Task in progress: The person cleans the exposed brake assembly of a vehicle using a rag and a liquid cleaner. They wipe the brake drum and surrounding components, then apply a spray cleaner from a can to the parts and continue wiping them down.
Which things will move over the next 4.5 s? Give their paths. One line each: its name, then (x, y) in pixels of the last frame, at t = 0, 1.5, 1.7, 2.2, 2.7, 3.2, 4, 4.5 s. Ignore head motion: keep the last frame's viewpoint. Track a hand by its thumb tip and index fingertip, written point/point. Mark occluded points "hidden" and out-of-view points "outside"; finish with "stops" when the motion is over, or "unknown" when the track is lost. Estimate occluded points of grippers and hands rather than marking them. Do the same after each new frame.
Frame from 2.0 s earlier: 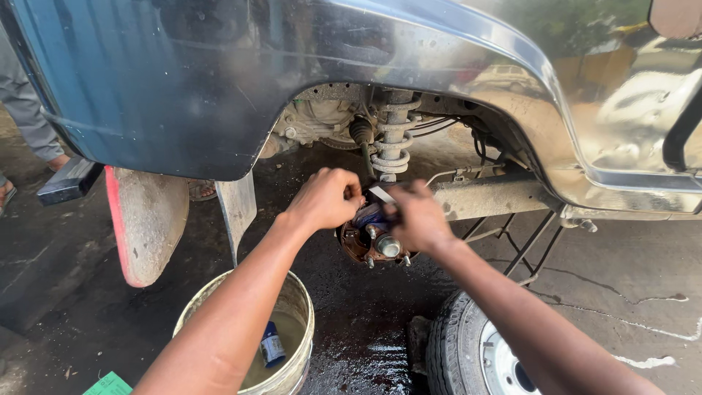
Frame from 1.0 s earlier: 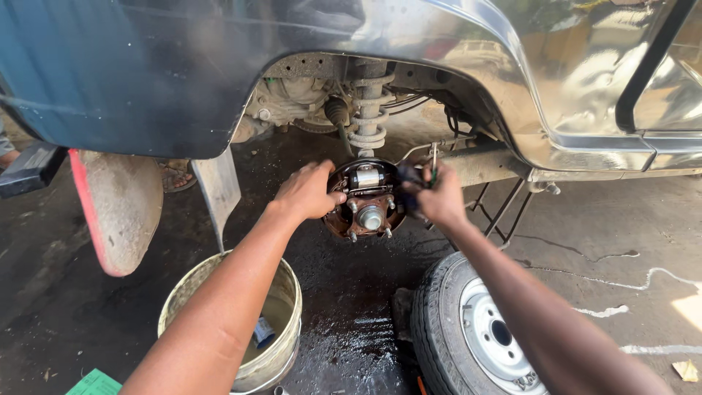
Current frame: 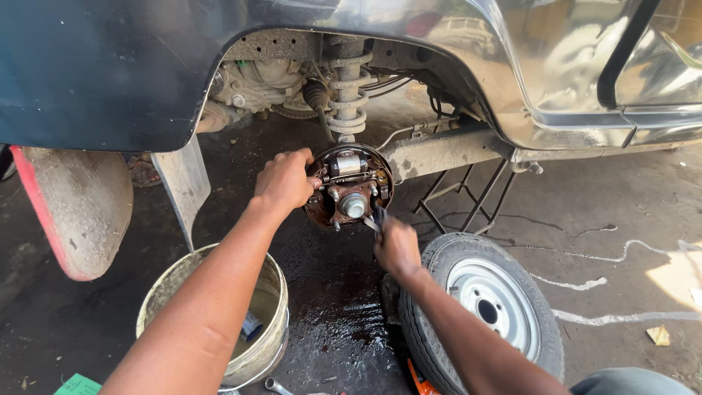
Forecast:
dark blue rag: (380, 219) (386, 246) (391, 227) (403, 228) (379, 247) (384, 240) (383, 209) (380, 206)
green-handled screwdriver: (375, 227) (382, 217) (403, 198) (425, 211) (460, 270) (459, 297) stops
left hand: (319, 182)/(309, 157) (311, 188)/(312, 154) (310, 193)/(305, 164) (395, 227)/(386, 206) (364, 233)/(369, 231) (368, 228)/(372, 228) (315, 179)/(306, 185) (321, 187)/(317, 184)
right hand: (385, 230)/(382, 228) (387, 226)/(388, 223) (388, 213)/(395, 217) (415, 189)/(398, 213) (453, 252)/(456, 260) (399, 238)/(394, 246) (388, 217)/(388, 204) (397, 213)/(395, 190)

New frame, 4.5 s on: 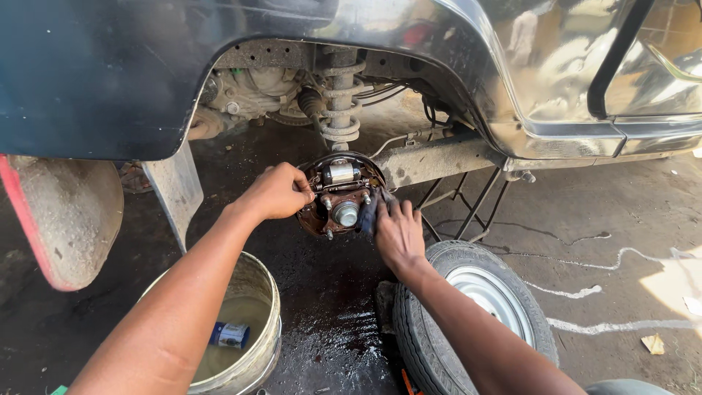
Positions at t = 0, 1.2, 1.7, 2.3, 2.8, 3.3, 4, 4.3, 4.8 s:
dark blue rag: (370, 216) (375, 215) (367, 211) (348, 241) (312, 201) (322, 202) (320, 210) (319, 204) (325, 201)
left hand: (310, 197)/(306, 195) (333, 187)/(310, 179) (329, 187)/(308, 179) (290, 228)/(281, 221) (292, 211)/(287, 206) (294, 213)/(287, 207) (292, 216)/(285, 209) (292, 215)/(283, 211) (286, 207)/(281, 202)
right hand: (387, 223)/(385, 200) (387, 210)/(385, 194) (380, 213)/(369, 190) (330, 253)/(326, 255) (302, 208)/(306, 196) (315, 207)/(322, 199) (311, 212)/(319, 216) (301, 205)/(323, 215) (318, 202)/(328, 214)

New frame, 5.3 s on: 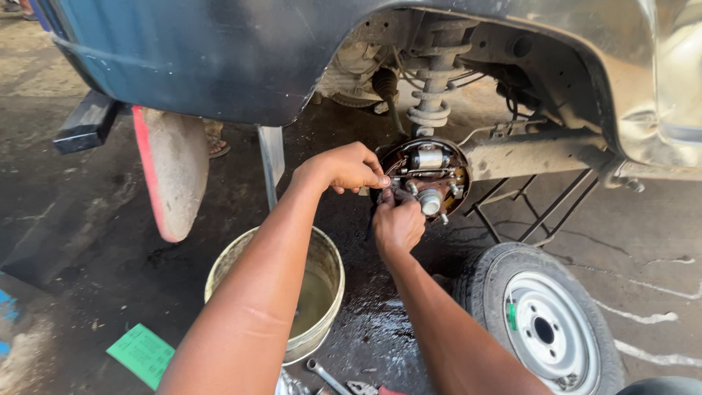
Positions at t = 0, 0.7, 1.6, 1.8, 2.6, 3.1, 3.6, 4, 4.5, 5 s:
dark blue rag: (395, 196) (396, 191) (391, 217) (385, 212) (389, 227) (389, 254) (390, 233) (413, 228) (412, 222) (380, 228)
left hand: (388, 186)/(380, 183) (366, 186)/(359, 183) (357, 185)/(350, 165) (355, 186)/(347, 162) (362, 171)/(355, 159) (360, 174)/(352, 165) (361, 178)/(354, 169) (357, 184)/(349, 174) (348, 189)/(340, 181) (354, 190)/(345, 181)
right hand: (385, 190)/(394, 203) (388, 193)/(394, 192) (371, 244)/(388, 228) (362, 230)/(380, 221) (409, 256)/(403, 239) (393, 289)/(397, 265) (381, 261)/(397, 236) (413, 235)/(417, 233) (415, 220)/(413, 222) (394, 223)/(392, 223)

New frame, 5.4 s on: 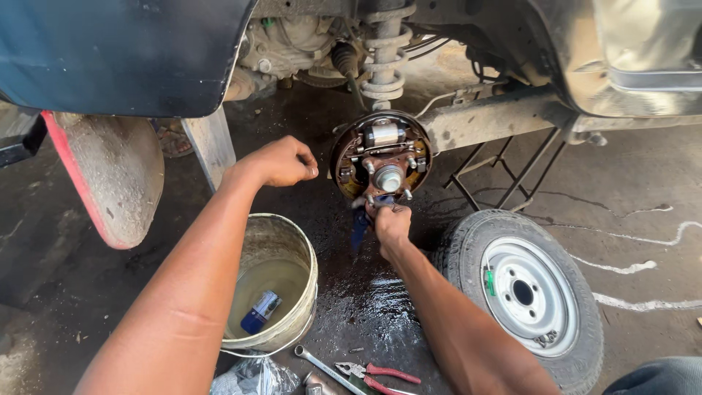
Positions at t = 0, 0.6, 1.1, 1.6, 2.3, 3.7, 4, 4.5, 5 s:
dark blue rag: (366, 216) (394, 206) (401, 204) (402, 164) (415, 180) (406, 188) (408, 182) (415, 187) (428, 153)
left hand: (316, 175)/(313, 168) (332, 193)/(324, 185) (334, 194)/(323, 187) (341, 183)/(335, 175) (360, 178)/(347, 158) (358, 183)/(341, 164) (364, 172)/(344, 165) (371, 166)/(362, 204) (398, 159)/(382, 185)
right hand: (379, 208)/(372, 209) (404, 196)/(399, 202) (399, 205)/(406, 195) (412, 185)/(409, 155) (425, 181)/(425, 157) (425, 203)/(423, 184) (436, 190)/(431, 176) (436, 198)/(425, 186) (441, 147)/(431, 127)

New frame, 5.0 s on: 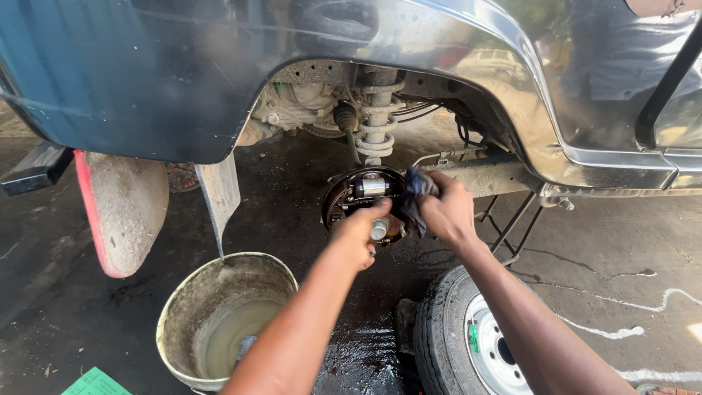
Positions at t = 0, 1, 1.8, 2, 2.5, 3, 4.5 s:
dark blue rag: (416, 199) (355, 200) (337, 207) (346, 204) (353, 211) (380, 192) (364, 190)
left hand: (388, 201)/(373, 224) (363, 218)/(358, 240) (353, 226)/(362, 240) (351, 220)/(350, 230) (345, 218)/(322, 215) (366, 225)/(355, 252) (361, 214)/(373, 251)
right hand: (428, 195)/(420, 175) (380, 210)/(373, 189) (355, 224)/(345, 208) (368, 223)/(376, 216) (358, 215)/(349, 200) (390, 173)/(383, 165) (374, 205)/(385, 189)

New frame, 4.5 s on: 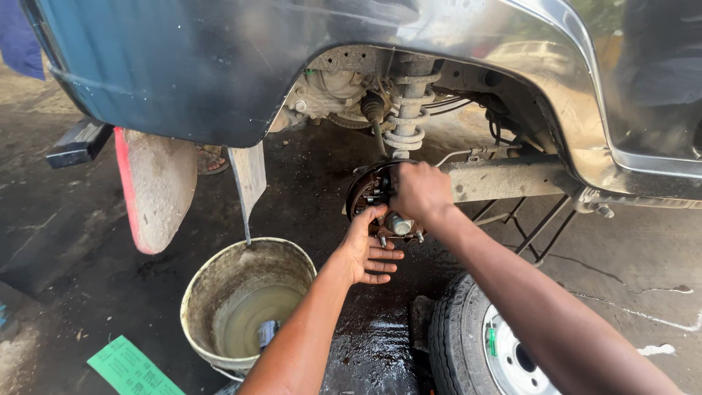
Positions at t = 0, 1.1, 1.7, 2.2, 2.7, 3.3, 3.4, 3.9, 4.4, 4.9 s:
dark blue rag: (388, 184) (385, 195) (417, 191) (442, 210) (385, 210) (395, 199) (389, 206) (401, 203) (391, 207) (403, 211)
left hand: (383, 209)/(392, 247) (367, 220)/(353, 222) (367, 229)/(358, 223) (434, 235)/(420, 200) (365, 184)/(358, 198) (348, 203)/(348, 195) (347, 223)/(347, 208) (349, 212)/(355, 197) (346, 210)/(343, 205) (366, 207)/(351, 209)
right hand: (398, 201)/(410, 184) (394, 202)/(394, 194) (416, 187)/(418, 192) (448, 171)/(441, 162) (438, 186)/(436, 181) (459, 193)/(441, 192) (454, 218)/(434, 214) (448, 195)/(441, 190) (450, 238)/(454, 250) (477, 237)/(475, 256)

